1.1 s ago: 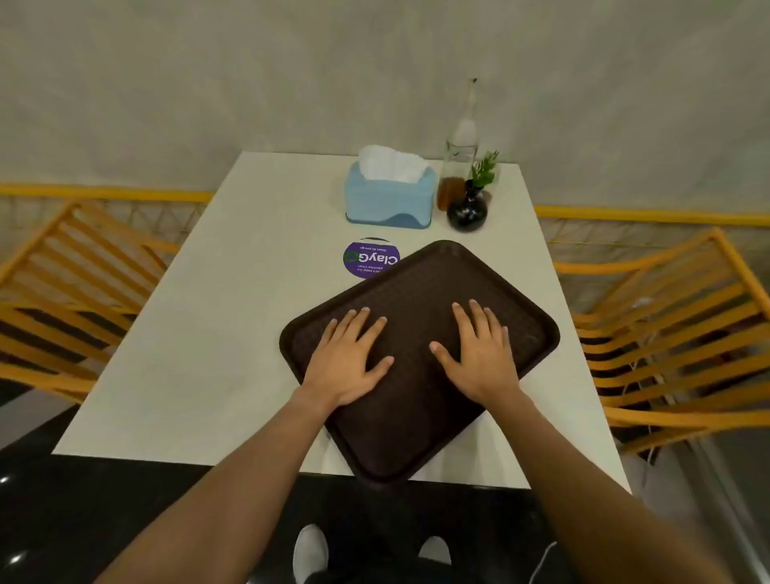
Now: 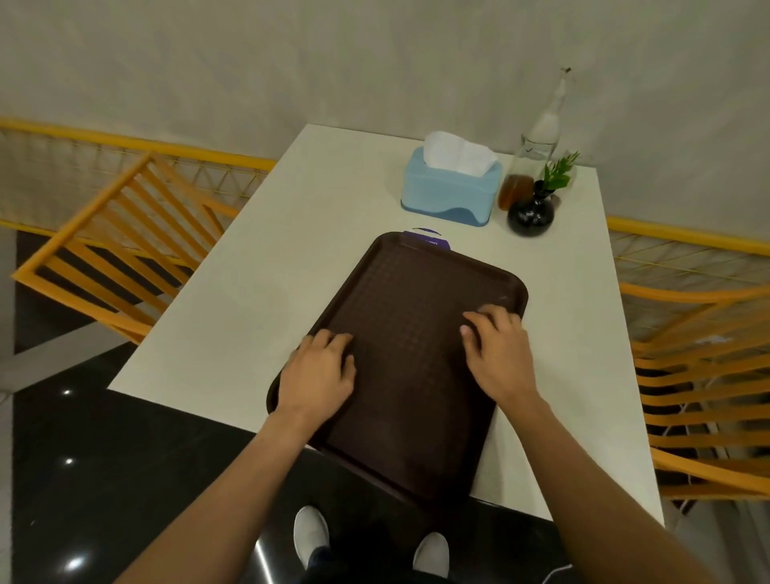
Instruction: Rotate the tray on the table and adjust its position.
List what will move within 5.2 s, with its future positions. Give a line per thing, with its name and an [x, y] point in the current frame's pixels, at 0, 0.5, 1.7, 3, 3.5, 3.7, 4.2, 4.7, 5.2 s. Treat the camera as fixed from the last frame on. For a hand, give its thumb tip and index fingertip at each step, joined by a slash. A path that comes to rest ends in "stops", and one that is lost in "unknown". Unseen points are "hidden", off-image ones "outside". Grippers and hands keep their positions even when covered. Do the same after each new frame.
dark brown plastic tray: [407, 355] [403, 358] [309, 305] [316, 271] [305, 286] [305, 281] [306, 277] [303, 281] [301, 268]
left hand: [351, 356]/[347, 335] [307, 339]/[311, 313] [210, 302]/[209, 278] [226, 265]/[228, 238] [213, 280]/[215, 253] [213, 278]/[215, 250] [214, 274]/[216, 246] [216, 274]/[214, 245] [263, 250]/[257, 215]
right hand: [468, 329]/[471, 317] [487, 377]/[507, 356] [368, 286]/[386, 264] [348, 288]/[381, 267] [340, 308]/[374, 283] [340, 302]/[373, 279] [338, 298]/[374, 275] [335, 296]/[375, 276] [381, 278]/[418, 265]

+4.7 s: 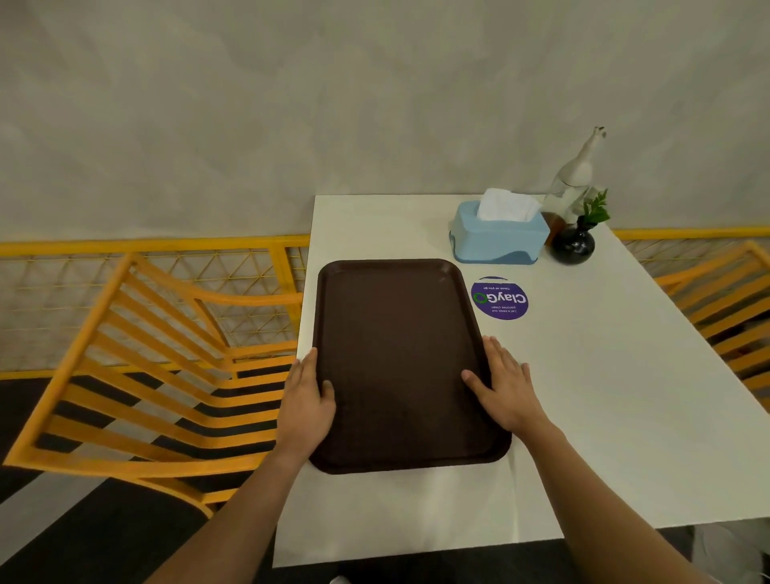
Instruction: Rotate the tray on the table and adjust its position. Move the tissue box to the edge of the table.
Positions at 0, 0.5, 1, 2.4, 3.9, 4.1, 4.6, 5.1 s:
dark brown plastic tray: [401, 359] [393, 331] stops
light blue tissue box: [499, 232] [499, 232] [499, 232] [451, 208] [352, 206] [351, 197] stops
left hand: [328, 379]/[311, 347] [382, 340]/[359, 304] [494, 255]/[458, 228] [439, 223]/[418, 191] [344, 225]/[318, 195] [343, 214]/[317, 186] [341, 207]/[316, 177] [334, 216]/[314, 192]
right hand: [465, 367]/[487, 335] [512, 338]/[531, 315] [542, 249]/[564, 227] [475, 218]/[489, 201] [366, 213]/[388, 182] [364, 205]/[383, 180] [367, 197]/[387, 173] [369, 204]/[383, 190]

